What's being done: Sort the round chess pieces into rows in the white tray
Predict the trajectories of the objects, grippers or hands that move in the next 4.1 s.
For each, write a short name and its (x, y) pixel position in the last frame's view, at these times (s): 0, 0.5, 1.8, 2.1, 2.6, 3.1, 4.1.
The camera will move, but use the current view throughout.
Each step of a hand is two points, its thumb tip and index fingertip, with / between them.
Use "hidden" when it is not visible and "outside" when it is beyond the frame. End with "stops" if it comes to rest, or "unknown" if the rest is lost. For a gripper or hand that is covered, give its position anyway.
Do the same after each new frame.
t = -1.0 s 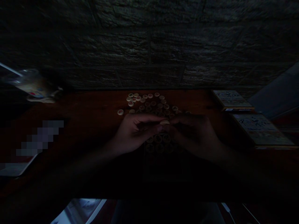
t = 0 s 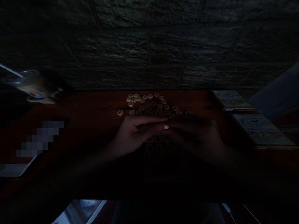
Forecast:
left hand: (165, 127)/(168, 121) (166, 133)/(168, 113) (164, 130)/(163, 124) (166, 131)/(164, 126) (165, 133)/(163, 123) (163, 124)/(166, 125) (165, 128)/(164, 129)
right hand: (167, 134)/(161, 127) (165, 135)/(157, 124) (166, 133)/(164, 128) (166, 134)/(166, 131) (166, 133)/(165, 126) stops

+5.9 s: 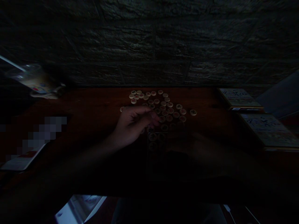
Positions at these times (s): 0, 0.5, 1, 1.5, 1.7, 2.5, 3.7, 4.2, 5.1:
left hand: (156, 113)/(159, 121) (155, 113)/(159, 122) (155, 113)/(159, 121) (155, 114)/(159, 122) (156, 114)/(159, 122) (154, 111)/(157, 118) (147, 117)/(152, 116) stops
right hand: (168, 164)/(163, 159) (169, 165)/(164, 159) (170, 162)/(166, 158) (170, 163)/(165, 159) (171, 165)/(168, 160) (186, 106)/(183, 108) (184, 113)/(182, 114) (182, 126)/(177, 122) (180, 126)/(180, 126)

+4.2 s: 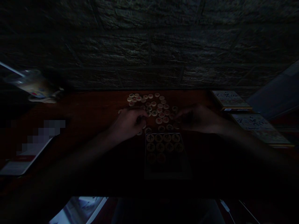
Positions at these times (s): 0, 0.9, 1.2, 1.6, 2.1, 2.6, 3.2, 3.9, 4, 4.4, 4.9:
round wooden chess piece with red character: (177, 126) (178, 124) (178, 111) (163, 119) (165, 124) (166, 127) (166, 125) (165, 125) (165, 125) (164, 123) (166, 124)
left hand: (144, 120)/(149, 119) (145, 119)/(149, 118) (147, 119)/(151, 117) (160, 123)/(161, 121) (165, 126)/(167, 121) (164, 129)/(165, 125) (164, 130)/(167, 124) (164, 131)/(168, 121) (165, 133)/(168, 122) (165, 129)/(167, 119) (164, 124)/(169, 120)
right hand: (178, 127)/(173, 123) (176, 127)/(176, 127) (175, 112)/(177, 112) (169, 120)/(160, 116) (167, 130)/(162, 117) (166, 129)/(166, 130) (165, 128)/(164, 128) (164, 131)/(166, 127) (164, 130)/(166, 128) (164, 130)/(165, 126) (163, 133)/(167, 123)

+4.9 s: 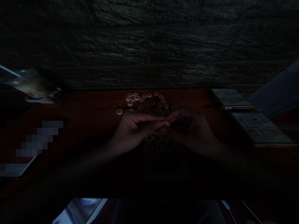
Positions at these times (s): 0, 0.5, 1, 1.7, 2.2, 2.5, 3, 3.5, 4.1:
left hand: (163, 125)/(168, 120) (165, 130)/(166, 118) (164, 135)/(166, 121) (163, 133)/(166, 118) (162, 131)/(160, 118) (160, 127)/(162, 114) (159, 124)/(160, 114) (162, 129)/(164, 119) (164, 125)/(170, 125)
right hand: (162, 134)/(166, 123) (164, 123)/(163, 126) (163, 130)/(158, 123) (163, 131)/(160, 127) (164, 129)/(161, 121) (165, 127)/(162, 116) (165, 125)/(162, 116) (166, 130)/(163, 117) (165, 133)/(159, 119)

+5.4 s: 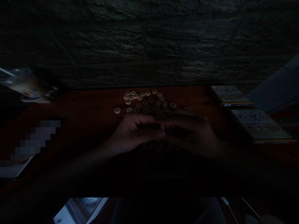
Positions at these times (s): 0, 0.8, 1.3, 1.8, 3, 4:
round wooden chess piece with red character: (164, 128) (162, 122) (162, 123) (165, 123) hidden hidden
left hand: (166, 135)/(166, 130) (161, 124)/(162, 118) (161, 124)/(160, 118) (154, 124)/(158, 124) (153, 122)/(158, 122) (153, 121)/(158, 122)
right hand: (162, 136)/(159, 128) (165, 132)/(157, 118) (165, 130)/(159, 121) (166, 131)/(165, 124) (176, 158)/(163, 155) (181, 158)/(172, 162)

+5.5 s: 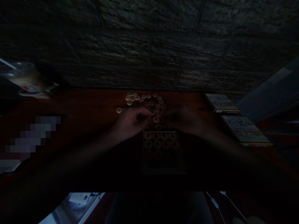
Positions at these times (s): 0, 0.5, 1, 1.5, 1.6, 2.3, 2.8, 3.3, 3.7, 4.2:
round wooden chess piece: (169, 116) (169, 116) (168, 116) (166, 116) (165, 116) (162, 120) (159, 118) (161, 121) (160, 123) (161, 119)
left hand: (149, 118)/(153, 117) (147, 117)/(150, 116) (148, 117)/(152, 116) (149, 119)/(153, 117) (149, 119)/(153, 117) (160, 123)/(161, 113) (159, 121)/(162, 117) (161, 125)/(164, 119) (162, 122)/(162, 121) (161, 123)/(162, 114)
right hand: (165, 121)/(163, 120) (178, 108)/(174, 109) (169, 115)/(164, 113) (167, 118)/(161, 114) (167, 118)/(161, 115) (163, 121)/(162, 117) (161, 126)/(160, 117) (160, 124)/(163, 120) (160, 121)/(161, 122) (159, 126)/(161, 120)

